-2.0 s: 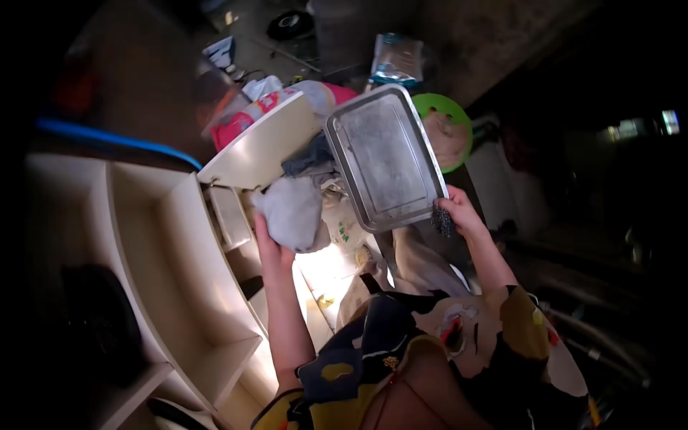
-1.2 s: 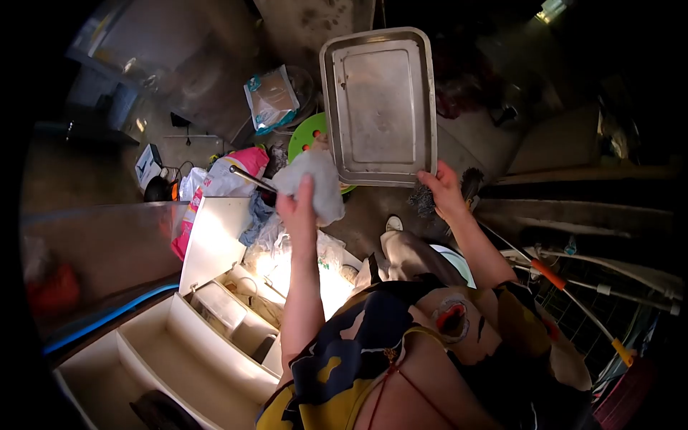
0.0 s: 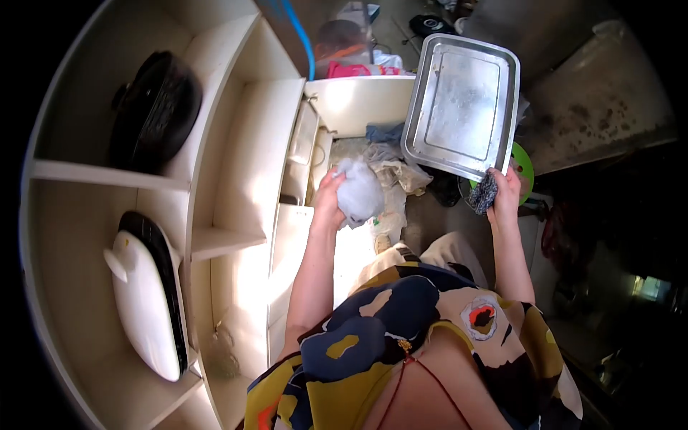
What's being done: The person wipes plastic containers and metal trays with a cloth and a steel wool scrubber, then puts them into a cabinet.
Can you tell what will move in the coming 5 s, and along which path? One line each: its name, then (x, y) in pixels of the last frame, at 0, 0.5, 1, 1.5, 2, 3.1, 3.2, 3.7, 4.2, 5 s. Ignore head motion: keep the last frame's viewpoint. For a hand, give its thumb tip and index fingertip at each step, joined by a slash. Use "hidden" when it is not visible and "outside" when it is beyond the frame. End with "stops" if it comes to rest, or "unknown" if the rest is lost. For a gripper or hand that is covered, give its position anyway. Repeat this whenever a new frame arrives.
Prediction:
rectangular metal tray: (462, 105) (512, 112) (562, 190) (554, 197) (528, 150) (382, 167) (381, 172) (368, 202) (359, 216) (337, 213)
steel wool scrubber: (483, 192) (525, 190) (557, 244) (551, 247) (538, 219) (350, 157) (348, 113) (322, 182) (301, 146) (236, 172)
white cloth: (359, 191) (349, 196) (459, 165) (497, 170) hidden (500, 159) stops
left hand: (350, 174)/(352, 165) (324, 178)/(345, 169) (470, 149)/(467, 146) (499, 160)/(496, 159) (509, 141)/(508, 128) (341, 187)/(331, 147) (341, 191)/(333, 149) (328, 217)/(318, 174) (320, 234)/(306, 190) (298, 234)/(281, 196)
right hand: (491, 170)/(488, 162) (533, 167)/(530, 159) (569, 232)/(569, 228) (559, 235)/(559, 231) (542, 202)/(541, 197) (357, 163)/(343, 149) (354, 120)/(346, 105) (336, 180)/(326, 176) (320, 147)/(306, 142) (260, 181)/(243, 175)

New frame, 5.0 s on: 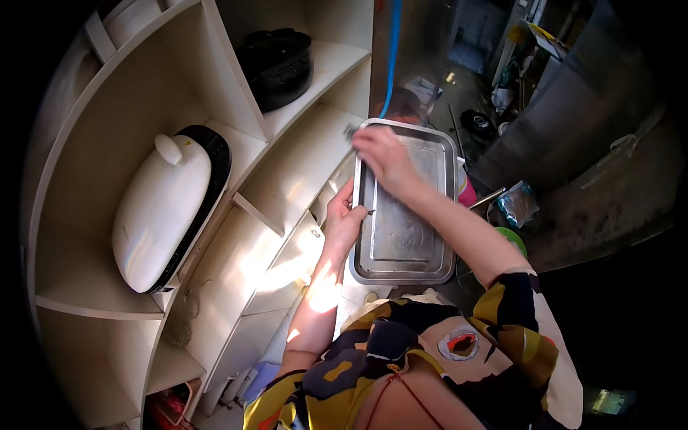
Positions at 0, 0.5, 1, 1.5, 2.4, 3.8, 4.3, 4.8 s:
rectangular metal tray: (404, 204) (385, 203) (387, 190) (395, 189) (372, 210) (532, 300) (535, 309) (538, 297)
steel wool scrubber: (353, 134) (334, 131) (366, 116) (342, 140) hidden hidden hidden hidden
beige cloth: (509, 263) (509, 263) (509, 263) (509, 263) (509, 263) (509, 263) (512, 271) (527, 280)
left hand: (365, 207)/(367, 173) (351, 208)/(347, 175) (364, 206)/(340, 172) (376, 206)/(358, 184) (381, 238)/(373, 205) (470, 245)/(473, 234) (501, 275)/(511, 263) (522, 287)/(527, 280)
right hand: (364, 151)/(358, 138) (345, 142)/(340, 132) (371, 117)/(365, 110) (354, 140)/(341, 132) (405, 194)/(399, 191) (520, 325)/(525, 325) (530, 322)/(529, 332) (526, 307)/(523, 312)

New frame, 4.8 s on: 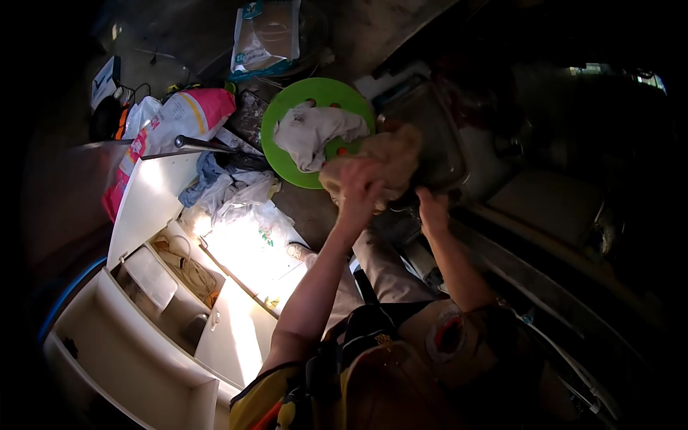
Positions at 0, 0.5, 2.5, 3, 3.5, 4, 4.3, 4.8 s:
rectangular metal tray: (425, 138) (430, 153) (284, 192) (205, 289) (211, 292) (219, 299) (221, 299) (225, 298)
beige cloth: (376, 163) (395, 130) hidden (324, 135) stops
white cabinet door: (237, 331) (237, 331) (237, 331) (247, 341) (267, 352) (270, 341) stops
left hand: (381, 183)/(377, 161) (409, 123)/(404, 100) (275, 204)/(273, 193) (208, 338)/(203, 336) (257, 329)/(259, 328) (239, 329)/(235, 322) (221, 338)/(225, 330) (220, 335)/(223, 326)
right hand: (418, 181)/(421, 180) (421, 200)/(430, 178) (361, 240)/(364, 221) (231, 288)/(237, 284) (230, 288)/(231, 285) (238, 294)/(239, 293) (241, 294)/(240, 292) (244, 294)/(244, 292)

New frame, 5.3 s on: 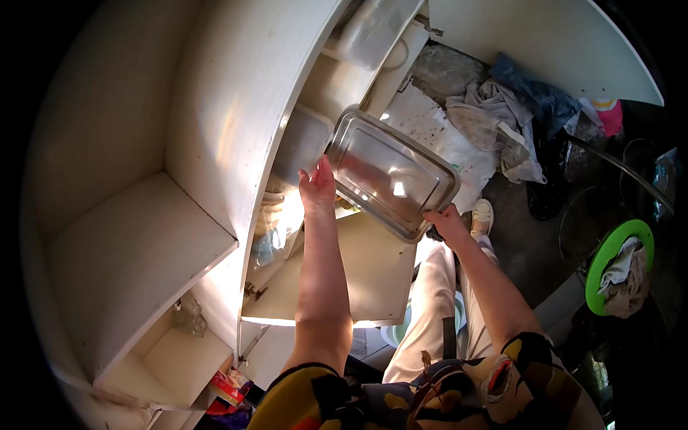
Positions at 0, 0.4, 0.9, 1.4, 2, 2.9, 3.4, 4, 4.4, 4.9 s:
rectangular metal tray: (391, 173) (389, 172) (387, 174) (338, 152) (346, 140) (348, 143) (350, 144) (339, 135) (346, 129) (349, 163)
steel wool scrubber: (434, 232) (435, 231) (429, 231) (367, 197) (351, 186) (436, 212) (357, 160) (357, 184) (356, 180) (358, 209)
white cabinet door: (355, 272) (355, 272) (355, 272) (355, 272) (355, 272) (363, 257) (359, 267) stops
stack of translucent plastic containers: (301, 145) (299, 147) (297, 146) (297, 141) (307, 137) (311, 138) (315, 133) (319, 115) (323, 115) (349, 133)
left hand: (297, 168)/(316, 161) (304, 170)/(313, 166) (295, 170)/(299, 160) (295, 172)/(297, 162) (311, 172)/(318, 165) (317, 172)/(325, 172) (312, 175)/(322, 176) (300, 179)/(303, 181) (309, 182)/(315, 185) (314, 185)/(319, 180)
right hand: (424, 212)/(424, 213) (425, 211)/(422, 209) (419, 210)/(416, 209) (353, 175)/(366, 180) (342, 161)/(344, 162) (432, 186)/(429, 182) (355, 135)/(357, 135) (349, 157)/(353, 162) (352, 151)/(356, 151) (357, 184)/(358, 183)

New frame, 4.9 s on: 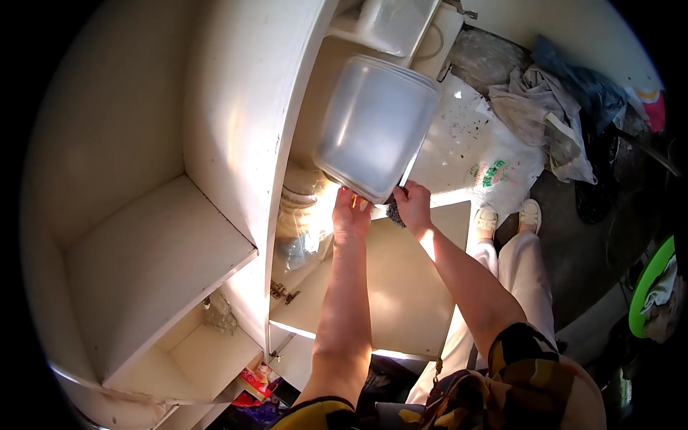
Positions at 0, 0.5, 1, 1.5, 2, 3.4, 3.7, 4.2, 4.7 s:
rectangular metal tray: (382, 161) (349, 115) (347, 115) (347, 115) (347, 115) hidden hidden hidden hidden
steel wool scrubber: (396, 212) (350, 174) (516, 236) (581, 350) (581, 405) outside outside outside outside
white cabinet door: (392, 285) (392, 285) (392, 285) (356, 280) (395, 324) hidden outside outside hidden
stack of translucent plastic containers: (376, 127) (319, 111) (328, 110) (328, 110) (328, 110) hidden hidden hidden hidden
left hand: (346, 185)/(352, 179) (334, 177)/(335, 175) (416, 225)/(418, 198) (336, 236)/(344, 213) (404, 246)/(402, 234) (643, 326)/(642, 322) (631, 337)/(632, 331) (592, 385)/(593, 380) (613, 392)/(616, 384)
right hand: (394, 183)/(395, 183) (345, 149)/(351, 152) (521, 205)/(519, 199) (600, 333)/(598, 326) (601, 395)/(601, 389) outside outside outside outside

